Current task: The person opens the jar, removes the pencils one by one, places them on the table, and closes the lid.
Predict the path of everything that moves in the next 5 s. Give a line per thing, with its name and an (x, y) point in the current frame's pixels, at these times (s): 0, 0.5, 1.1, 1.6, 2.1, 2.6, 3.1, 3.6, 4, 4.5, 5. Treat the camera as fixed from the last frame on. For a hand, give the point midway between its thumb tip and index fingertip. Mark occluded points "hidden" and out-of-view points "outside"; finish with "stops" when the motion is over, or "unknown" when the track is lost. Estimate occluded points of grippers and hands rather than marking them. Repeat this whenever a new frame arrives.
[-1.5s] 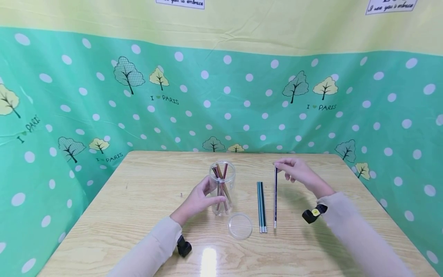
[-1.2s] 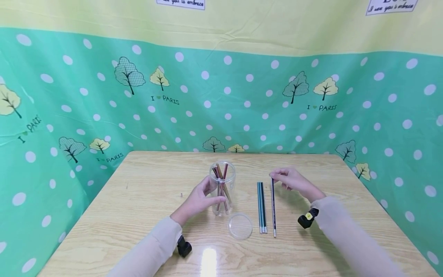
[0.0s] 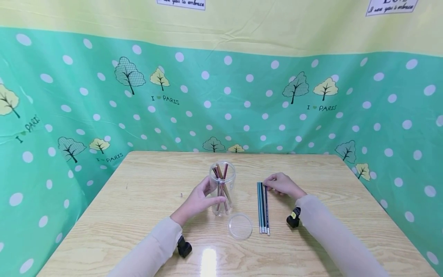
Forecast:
right hand: (263, 184) (262, 183) (264, 181) (263, 173) (258, 167) (248, 164) (236, 166) (226, 174) (219, 181) (216, 184) (217, 184)

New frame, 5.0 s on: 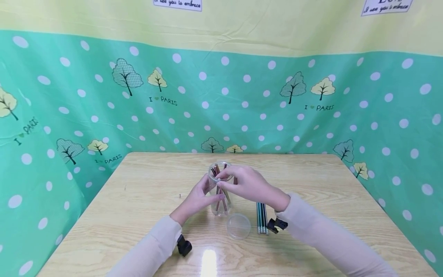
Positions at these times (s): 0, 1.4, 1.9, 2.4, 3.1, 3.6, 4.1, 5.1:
dark blue striped pencil: (219, 194) (222, 184) (225, 180) (232, 170) (244, 157) (255, 153) (268, 158) (273, 183)
right hand: (214, 184) (224, 171) (230, 163) (242, 152) (261, 139) (272, 135) (276, 134) (270, 151)

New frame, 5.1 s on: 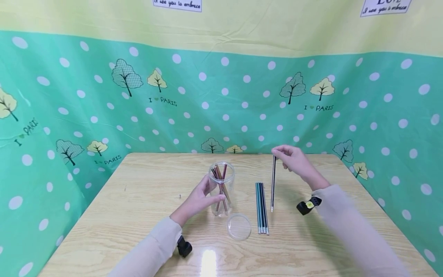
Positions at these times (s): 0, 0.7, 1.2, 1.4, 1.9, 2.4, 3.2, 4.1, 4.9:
dark blue striped pencil: (273, 183) (269, 203) (269, 208) stops
right hand: (270, 152) (265, 175) (263, 182) (263, 183) (262, 184) (262, 183) (261, 176) (250, 166) (232, 163)

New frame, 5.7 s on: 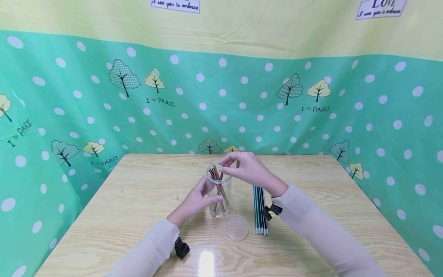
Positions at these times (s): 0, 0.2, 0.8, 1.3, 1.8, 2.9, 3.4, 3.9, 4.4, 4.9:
red striped pencil: hidden hidden hidden hidden hidden (221, 189) (221, 184) (223, 174) (228, 164) (240, 155)
right hand: (217, 169) (214, 169) (210, 170) (210, 171) (210, 172) (212, 172) (218, 163) (227, 151) (237, 142) (253, 130)

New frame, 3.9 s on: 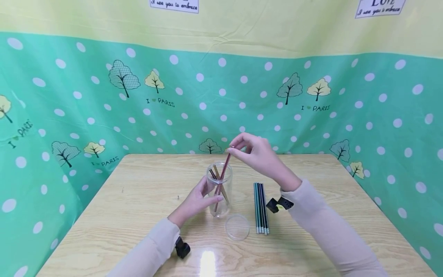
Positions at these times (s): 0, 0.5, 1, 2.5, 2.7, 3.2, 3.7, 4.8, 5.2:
red striped pencil: (224, 173) (227, 164) (236, 154) (267, 157) (269, 164) (271, 182) (271, 195) (267, 209) (267, 210)
right hand: (227, 150) (236, 141) (253, 129) (278, 124) (275, 130) (269, 148) (267, 164) (262, 182) (261, 184)

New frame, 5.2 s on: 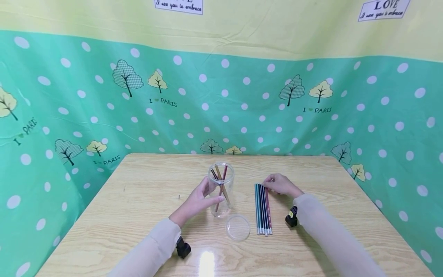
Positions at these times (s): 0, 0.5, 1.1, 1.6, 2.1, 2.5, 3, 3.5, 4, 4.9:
right hand: (262, 185) (262, 185) (263, 184) (261, 177) (251, 169) (239, 166) (226, 164) (220, 166) stops

